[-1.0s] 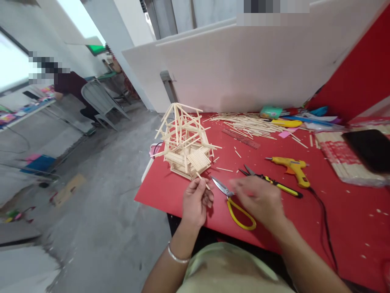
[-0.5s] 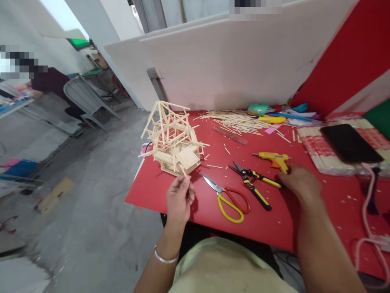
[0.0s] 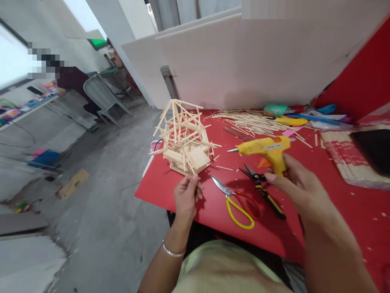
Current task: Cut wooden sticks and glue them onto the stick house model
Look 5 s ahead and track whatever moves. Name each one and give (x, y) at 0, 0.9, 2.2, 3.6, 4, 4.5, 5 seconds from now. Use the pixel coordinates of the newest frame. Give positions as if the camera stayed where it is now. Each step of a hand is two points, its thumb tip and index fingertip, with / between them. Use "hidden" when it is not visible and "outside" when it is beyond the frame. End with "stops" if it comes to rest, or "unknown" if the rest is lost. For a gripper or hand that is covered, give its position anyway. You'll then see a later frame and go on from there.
yellow hot glue gun: (269, 150) (207, 143) (205, 142) (210, 146) (213, 149) (218, 153) (220, 154)
left hand: (196, 176)/(198, 180) (193, 170)/(196, 176) stops
right hand: (263, 170)/(269, 164) (217, 154)/(220, 146) (215, 154)/(217, 144) (218, 157)/(221, 148) (221, 160)/(225, 151) (225, 165)/(229, 155) (225, 166)/(230, 157)

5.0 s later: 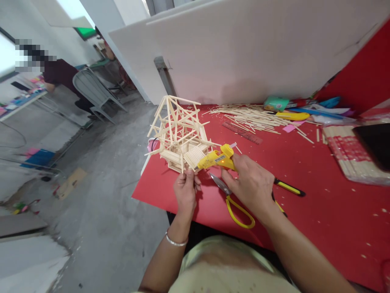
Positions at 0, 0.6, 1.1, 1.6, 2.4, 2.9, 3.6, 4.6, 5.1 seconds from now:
yellow hot glue gun: (220, 156) (223, 157) (237, 152) (263, 159) (308, 170) stops
left hand: (191, 170)/(195, 176) (195, 173)/(194, 175) (195, 173)/(193, 172) (192, 174)/(193, 173) (192, 174)/(192, 171) (195, 176)/(186, 165) stops
right hand: (225, 168)/(230, 158) (225, 168)/(233, 159) (233, 165)/(247, 155) unknown

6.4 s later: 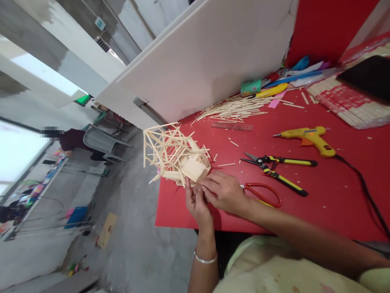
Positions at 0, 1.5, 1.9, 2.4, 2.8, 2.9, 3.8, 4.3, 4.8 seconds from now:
right hand: (206, 188)/(201, 185) (206, 188)/(202, 186) (206, 189)/(202, 186) (212, 182)/(207, 178) (212, 183)/(207, 179) (212, 183)/(207, 180) (211, 186)/(206, 182) (211, 186)/(206, 183) (202, 186)/(201, 183)

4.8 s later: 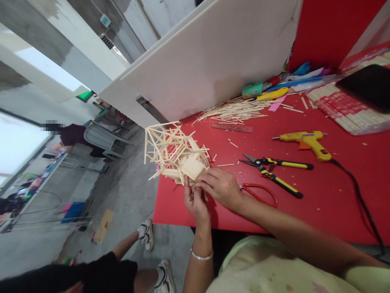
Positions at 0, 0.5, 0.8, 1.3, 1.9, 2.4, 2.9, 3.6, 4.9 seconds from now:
thin wooden stick: (191, 177) (190, 176) (190, 176) (189, 177) (189, 177) (189, 177) (189, 178) (191, 178) (233, 191)
left hand: (198, 185)/(185, 177) (198, 185)/(185, 177) (197, 185)/(185, 177) (197, 185)/(185, 177) (197, 185)/(186, 177) (197, 185)/(185, 177) (197, 185)/(185, 177) (198, 187)/(187, 179) (236, 190)/(237, 190)
right hand: (201, 184)/(200, 182) (198, 180)/(198, 180) (197, 179)/(198, 179) (197, 179)/(199, 180) (197, 180)/(195, 174) (198, 181)/(194, 175) (198, 181)/(194, 175) (202, 184)/(200, 177) (239, 183)/(237, 185)

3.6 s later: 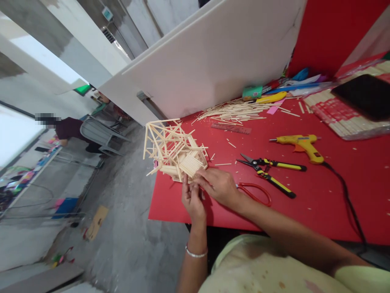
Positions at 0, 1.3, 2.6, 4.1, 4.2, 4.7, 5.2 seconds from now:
scissors with yellow and red handles: (244, 187) (244, 187) (247, 199) (251, 203) stops
thin wooden stick: (189, 175) (230, 188) (220, 194) (225, 198) stops
left hand: (196, 184)/(186, 175) (232, 187)/(233, 188) (224, 195)/(227, 192) (228, 197)/(230, 208) (227, 198)/(230, 207) (225, 198)/(229, 205) (224, 197)/(229, 202)
right hand: (200, 181)/(198, 174) (236, 181)/(234, 183) (245, 210)/(240, 190) (249, 216)/(243, 195) (248, 217)/(242, 195) stops

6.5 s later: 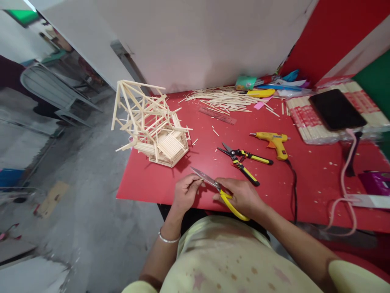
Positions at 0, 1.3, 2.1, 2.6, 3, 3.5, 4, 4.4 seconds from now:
thin wooden stick: (200, 181) (198, 167) (169, 167) (180, 165) (177, 164) (181, 169) (171, 161) (163, 155)
left hand: (199, 180)/(203, 182) (180, 177)/(186, 188) (175, 171)/(177, 172) (183, 170)/(184, 172) (182, 169)/(183, 171) (182, 174)/(185, 171) (172, 169)/(176, 170) (162, 161)/(165, 166)
right hand: (214, 195)/(215, 183) (211, 170)/(207, 170) (186, 181)/(179, 176) (208, 169)/(205, 165) (191, 180)/(189, 175) (188, 178)/(185, 175) (183, 173)/(180, 171) (172, 165)/(173, 167)

